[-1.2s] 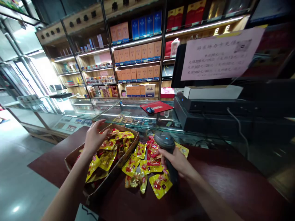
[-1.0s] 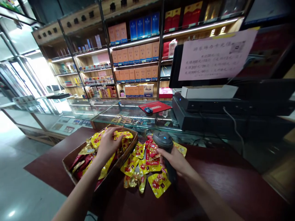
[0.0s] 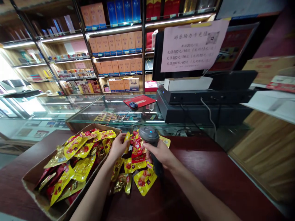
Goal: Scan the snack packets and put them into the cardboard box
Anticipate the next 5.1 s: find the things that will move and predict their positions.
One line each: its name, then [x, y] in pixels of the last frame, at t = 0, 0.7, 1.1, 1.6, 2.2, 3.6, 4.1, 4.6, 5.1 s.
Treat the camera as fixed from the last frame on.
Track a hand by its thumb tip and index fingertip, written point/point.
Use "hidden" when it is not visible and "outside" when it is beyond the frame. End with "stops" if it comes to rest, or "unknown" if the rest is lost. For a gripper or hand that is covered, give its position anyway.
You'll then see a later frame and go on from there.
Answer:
handheld barcode scanner: [151, 142] [153, 140] [153, 140] [154, 141] [154, 141] [148, 148] [153, 144] [153, 142] [153, 140]
yellow snack packet: [127, 142] [139, 135] [141, 137] [141, 137] [141, 138] [68, 197] stops
yellow snack packet: [117, 168] [117, 168] [117, 168] [117, 168] [117, 168] [117, 168] [125, 162] [139, 136] [139, 136]
left hand: [131, 139]/[129, 135] [140, 134]/[138, 129] [142, 136]/[140, 130] [143, 136]/[141, 132] [143, 137]/[141, 133] [114, 159]/[113, 152] [122, 161]/[125, 155] [139, 133]/[138, 131] [142, 133]/[137, 131]
right hand: [142, 144]/[144, 147] [145, 141]/[148, 146] [146, 141]/[149, 147] [146, 142]/[149, 148] [145, 142]/[148, 147] [139, 150]/[143, 155] [144, 146]/[146, 151] [145, 142]/[148, 148] [145, 141]/[148, 148]

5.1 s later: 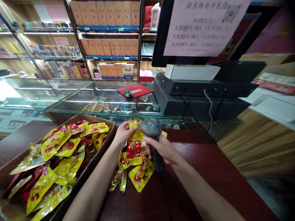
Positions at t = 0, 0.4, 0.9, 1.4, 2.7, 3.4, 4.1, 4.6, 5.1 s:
handheld barcode scanner: [153, 136] [153, 137] [153, 137] [152, 137] [152, 149] [153, 146] [149, 142] stops
yellow snack packet: [136, 130] [137, 131] [137, 131] [136, 131] [53, 146] stops
gold foil snack packet: [119, 180] [119, 180] [119, 180] [119, 180] [119, 180] [123, 151] [131, 123] stops
left hand: [139, 128]/[133, 125] [140, 129]/[134, 126] [140, 130]/[134, 126] [141, 129]/[135, 126] [118, 164]/[120, 155] [125, 148]/[126, 149] [132, 122]/[130, 121] [133, 123]/[131, 121] [133, 124]/[132, 122]
right hand: [143, 137]/[147, 145] [143, 138]/[148, 144] [143, 138]/[147, 144] [144, 137]/[144, 143] [141, 151]/[143, 155] [141, 148]/[143, 152] [139, 143]/[144, 149] [138, 144]/[142, 149] [138, 145]/[138, 145]

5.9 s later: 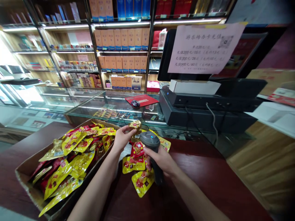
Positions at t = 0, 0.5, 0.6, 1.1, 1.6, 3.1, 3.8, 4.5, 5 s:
handheld barcode scanner: [152, 149] [153, 150] [154, 152] [157, 149] [159, 144] [154, 147] [154, 147] [155, 151] [156, 151]
gold foil snack packet: [136, 130] [100, 118] [92, 115] [101, 123] [101, 123] [101, 123] [101, 123] hidden hidden
red snack packet: [137, 150] [137, 150] [137, 150] [137, 150] [140, 144] [139, 141] [139, 141] [105, 129] [105, 129]
right hand: [143, 147]/[146, 153] [144, 150]/[147, 156] [144, 150]/[147, 157] [148, 147]/[151, 153] [150, 143]/[151, 149] [146, 146]/[148, 150] [146, 145]/[148, 151] [145, 150]/[148, 157] [145, 150]/[148, 156]

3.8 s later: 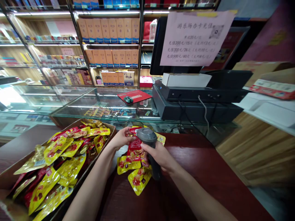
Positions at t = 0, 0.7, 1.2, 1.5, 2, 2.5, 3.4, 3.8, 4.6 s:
handheld barcode scanner: [149, 144] [150, 149] [151, 150] [152, 146] [152, 142] [152, 142] [145, 148] [144, 149] [147, 152]
red snack packet: [134, 139] [97, 130] stops
gold foil snack packet: hidden hidden [138, 150] [138, 150] [141, 144] [134, 132] [129, 129] [129, 129] [115, 124]
left hand: [138, 138]/[135, 133] [89, 120]/[86, 113] [125, 152]/[127, 145] [134, 159]/[134, 148] [142, 152]/[144, 141] [135, 134]/[133, 129] [133, 130]/[130, 126] [132, 130]/[130, 126] [113, 127]/[110, 122]
right hand: [141, 144]/[144, 149] [139, 150]/[144, 156] [140, 149]/[144, 155] [142, 145]/[145, 152] [144, 142]/[146, 148] [144, 141]/[147, 148] [136, 150]/[140, 153] stops

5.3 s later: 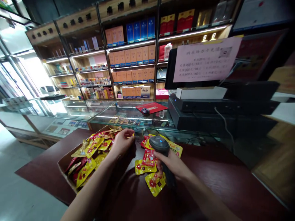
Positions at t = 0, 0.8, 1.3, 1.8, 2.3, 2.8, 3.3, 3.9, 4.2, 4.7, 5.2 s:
handheld barcode scanner: [162, 153] [165, 148] [165, 148] [166, 148] [165, 148] [165, 148] [166, 149] [156, 155] [152, 153] [162, 152] [169, 147]
red snack packet: [149, 157] [154, 152] [151, 143] [151, 144] [151, 146] [152, 146] [150, 146] [109, 132] [104, 134] [109, 138] [109, 138]
yellow snack packet: [145, 167] [145, 167] [145, 167] [145, 167] [145, 167] [145, 167] [145, 167] [145, 167] [145, 167] [145, 167] [152, 164]
left hand: [135, 137]/[135, 133] [158, 159]/[151, 153] [152, 138]/[150, 135] [155, 141]/[154, 137] [156, 144]/[152, 141] [155, 144]/[153, 141] [155, 143]/[150, 140] [113, 130]/[110, 127] [106, 132]/[103, 128] [141, 146]/[139, 141] [150, 168]/[150, 162]
right hand: [153, 152]/[155, 156] [157, 147]/[159, 152] [157, 147]/[160, 152] [158, 148]/[161, 153] [158, 148]/[161, 154] [158, 148]/[160, 154] [158, 147]/[160, 153] [148, 154]/[151, 160] [143, 152]/[147, 159] [154, 150]/[156, 157] [161, 146]/[161, 152]

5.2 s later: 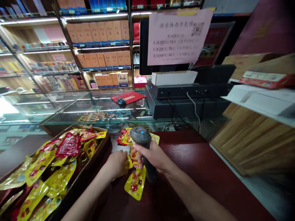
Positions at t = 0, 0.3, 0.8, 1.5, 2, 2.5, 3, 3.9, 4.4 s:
handheld barcode scanner: [143, 145] [144, 144] [141, 145] [140, 147] [140, 148] [140, 148] [139, 150] [134, 158] [144, 145]
yellow snack packet: [129, 162] [126, 142] [130, 140] [130, 141] [130, 141] [130, 141] [107, 143] [57, 182] [57, 182]
yellow snack packet: [136, 183] [136, 183] [136, 183] [136, 183] [136, 183] [136, 183] [136, 183] [136, 183] [142, 176]
left hand: [127, 167]/[127, 161] [126, 136]/[125, 138] [130, 140]/[130, 134] [132, 142]/[130, 134] [132, 142]/[130, 134] [132, 142]/[131, 134] [108, 145]/[107, 138] [109, 172]/[111, 160] [144, 189]/[143, 166]
right hand: [133, 146]/[135, 152] [134, 144]/[136, 151] [133, 146]/[136, 151] [131, 148]/[133, 150] [131, 148]/[134, 152] [131, 148]/[135, 154] [128, 151]/[133, 156] [123, 160]/[129, 165] [134, 146]/[136, 152]

